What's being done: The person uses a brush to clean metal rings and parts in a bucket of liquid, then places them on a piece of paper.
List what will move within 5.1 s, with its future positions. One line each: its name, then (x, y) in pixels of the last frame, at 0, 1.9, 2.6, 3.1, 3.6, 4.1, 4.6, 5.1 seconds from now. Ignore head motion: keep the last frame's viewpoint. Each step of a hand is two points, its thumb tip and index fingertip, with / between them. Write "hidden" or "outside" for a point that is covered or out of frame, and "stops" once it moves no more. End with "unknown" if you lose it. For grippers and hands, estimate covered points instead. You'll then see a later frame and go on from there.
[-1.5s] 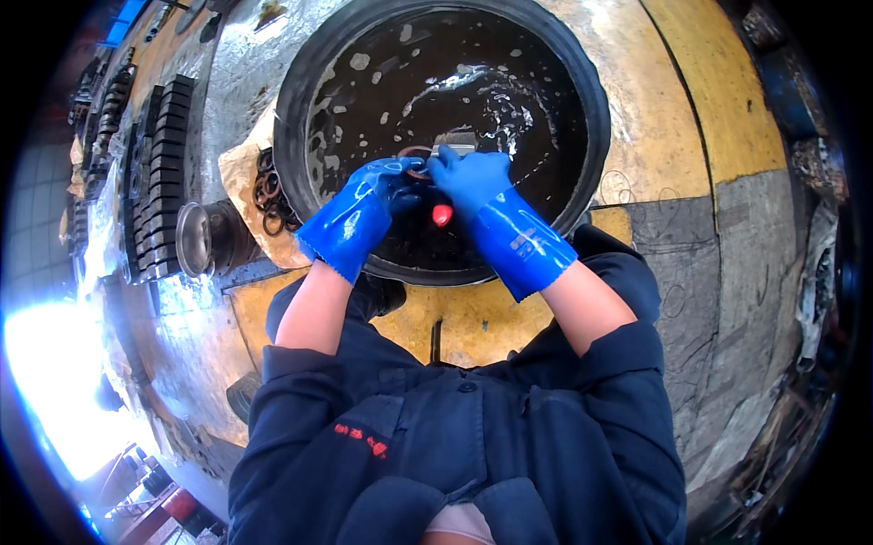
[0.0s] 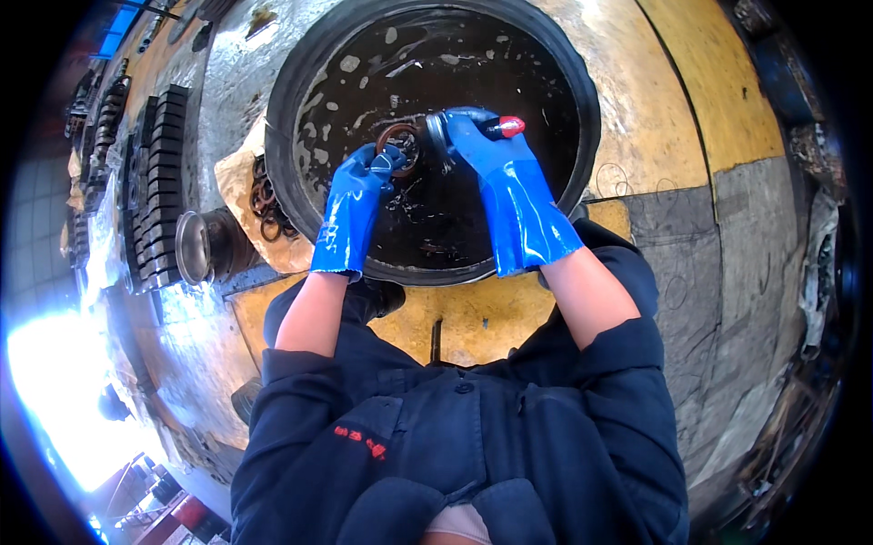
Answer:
brush with red-tipped black handle: (467, 131) (456, 153) (459, 136) (481, 133) (487, 130) (496, 202) (504, 204) (514, 216)
reddish-brown ring: (398, 150) (410, 142) (399, 151) (399, 129) (400, 124) (363, 126) (223, 197) (251, 194)
left hand: (393, 153)/(397, 152) (402, 153)/(401, 147) (399, 158)/(393, 144) (378, 133)/(392, 127) (377, 130)/(392, 123) (367, 130)/(375, 130) (222, 194)/(228, 193) (277, 211)/(270, 207)
right hand: (453, 144)/(453, 153) (449, 137)/(433, 147) (445, 135)/(446, 137) (462, 122)/(458, 125) (472, 127)/(471, 121) (487, 203)/(485, 189) (492, 201)/(490, 188) (503, 210)/(498, 194)

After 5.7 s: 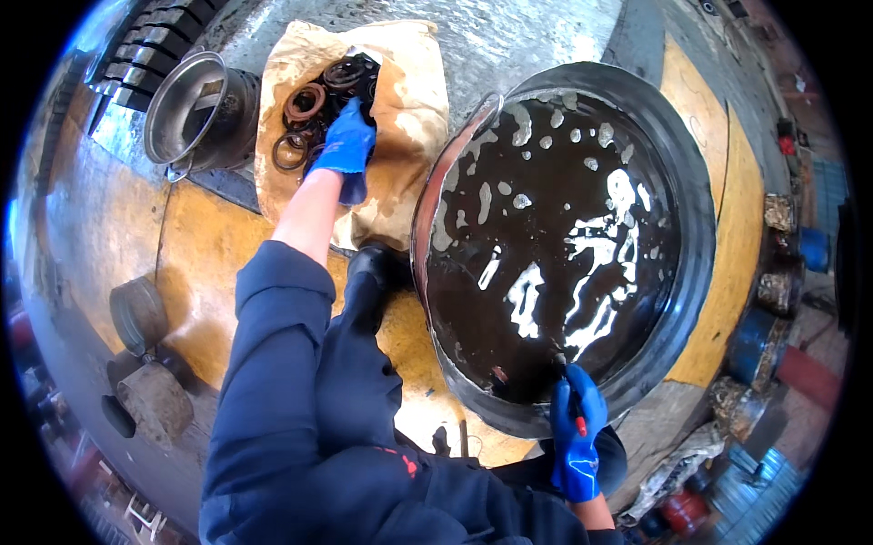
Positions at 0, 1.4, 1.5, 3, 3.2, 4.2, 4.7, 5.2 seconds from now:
thin dark metal ring: (291, 151) (291, 151) (291, 151) (291, 151) (291, 151) (291, 151) (314, 146) (295, 146)
left hand: (365, 122)/(360, 101) (351, 128)/(347, 119) (332, 133)/(329, 126) (330, 164)/(322, 162) (326, 166)/(319, 167) (310, 193)/(308, 184) (316, 166)/(313, 155) (281, 164)/(275, 165)

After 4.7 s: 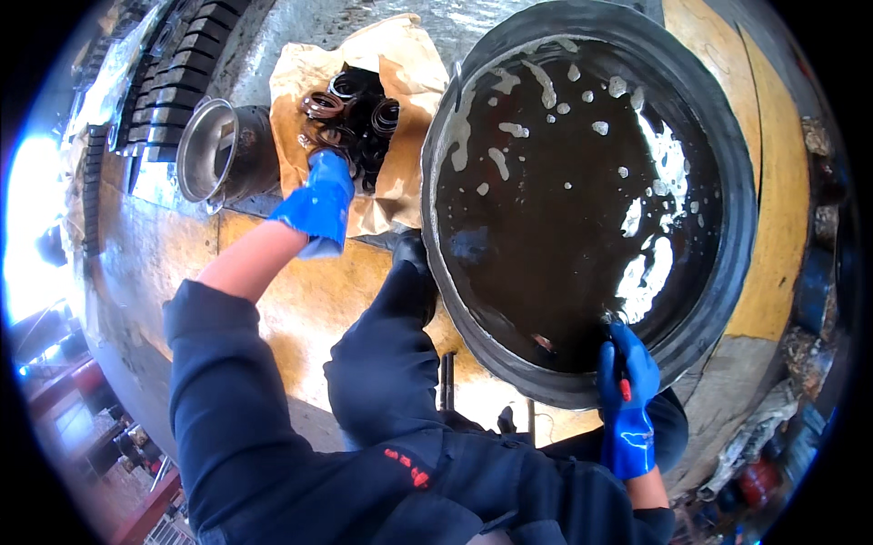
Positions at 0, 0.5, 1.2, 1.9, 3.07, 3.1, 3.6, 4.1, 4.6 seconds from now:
thin dark metal ring: (329, 158) (304, 165) hidden hidden hidden hidden hidden hidden hidden
left hand: (338, 176)/(333, 166) (298, 182)/(294, 185) (316, 198)/(318, 189) (401, 128)/(400, 123) (388, 127)/(384, 131) (396, 122)/(393, 127) (387, 112)/(379, 102) (367, 106)/(356, 86) (396, 170)/(396, 160)

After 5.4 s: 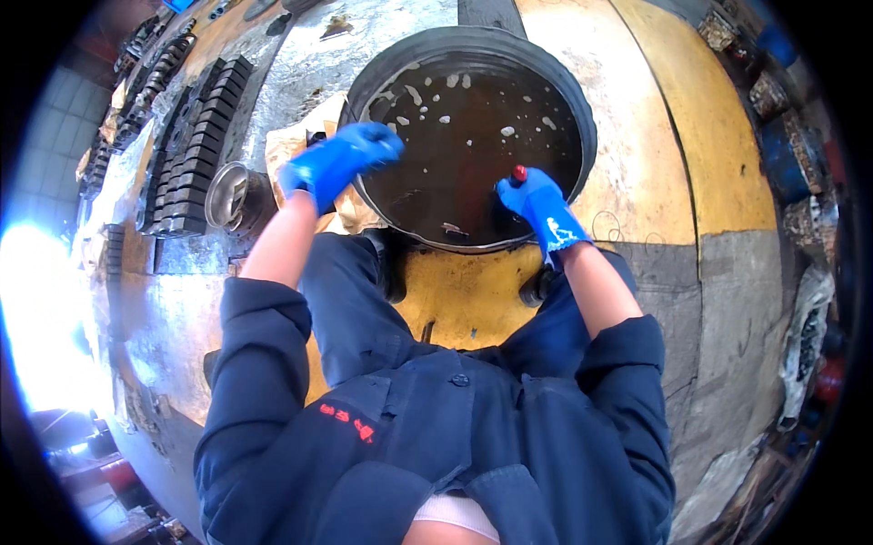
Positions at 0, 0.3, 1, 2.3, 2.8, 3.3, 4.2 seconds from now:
brush with red-tipped black handle: (513, 191) (494, 188) (494, 182) (499, 158) (479, 170) (459, 186) (460, 165)
reddish-brown ring: (453, 229) (453, 229) (434, 174) (435, 147) (448, 153) (440, 166) (435, 150)
left hand: (401, 149)/(401, 146) (427, 234)/(445, 220) (421, 179)/(424, 181) (423, 154)/(429, 154) (433, 154)/(440, 155) (435, 172)/(443, 167) (430, 159)/(436, 160)
right hand: (502, 185)/(509, 190) (484, 184)/(492, 185) (483, 179)/(491, 181) (480, 151)/(482, 147) (456, 167)/(457, 180) (455, 190)/(452, 184) (453, 158)/(448, 151)

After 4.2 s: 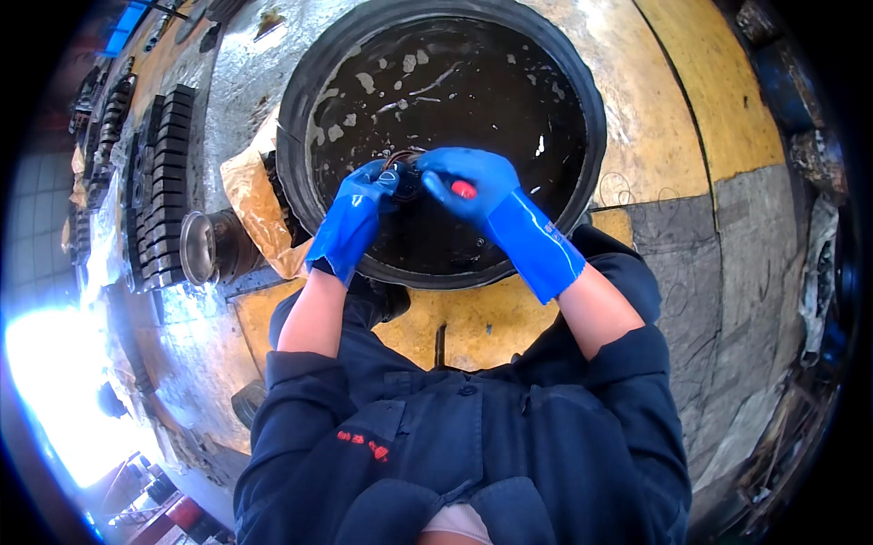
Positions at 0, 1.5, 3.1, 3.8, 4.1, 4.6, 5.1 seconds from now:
brush with red-tipped black handle: (439, 183) (421, 191) (468, 152) (440, 173) (443, 170) (480, 144) (473, 144)
reddish-brown ring: (404, 169) (404, 167) (410, 160) (403, 157) (403, 151) (414, 154) (224, 176)
left hand: (401, 172)/(410, 167) (387, 170)/(401, 169) (391, 158)/(398, 154) (397, 156)/(399, 151) (404, 154)/(407, 152) (410, 182)/(415, 159) (227, 173)/(219, 168)
right hand: (428, 175)/(420, 166) (412, 195)/(419, 196) (453, 144)/(457, 157) (428, 171)/(435, 168) (431, 167)/(433, 164) (461, 144)/(464, 137) (460, 142)/(463, 138)

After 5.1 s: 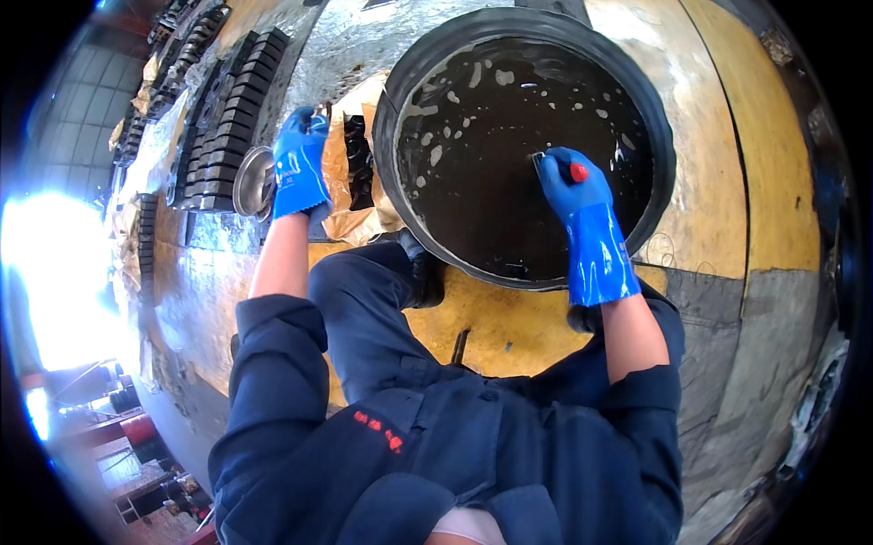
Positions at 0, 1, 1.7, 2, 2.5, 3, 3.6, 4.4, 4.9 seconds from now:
brush with red-tipped black handle: (559, 166) (560, 172) (531, 168) (544, 182) (530, 178) (549, 180) (527, 188) (535, 179) (541, 177)
black ring: hidden hidden (488, 179) (492, 176) (489, 167) (510, 171) (498, 174) (495, 163) (495, 156)
left hand: (326, 115)/(318, 109) (520, 265)/(517, 258) (485, 174)/(486, 178) (484, 170)/(492, 175) (473, 174)/(488, 164) (491, 155)/(500, 163) (487, 172)/(499, 170) (487, 165)/(494, 166) (487, 161)/(487, 158)
right hand: (550, 161)/(551, 159) (551, 165)/(555, 166) (518, 157)/(512, 164) (541, 172)/(545, 182) (521, 173)/(523, 170) (527, 168)/(523, 176) (523, 184)/(519, 182) (521, 172)/(516, 162) (529, 169)/(526, 173)

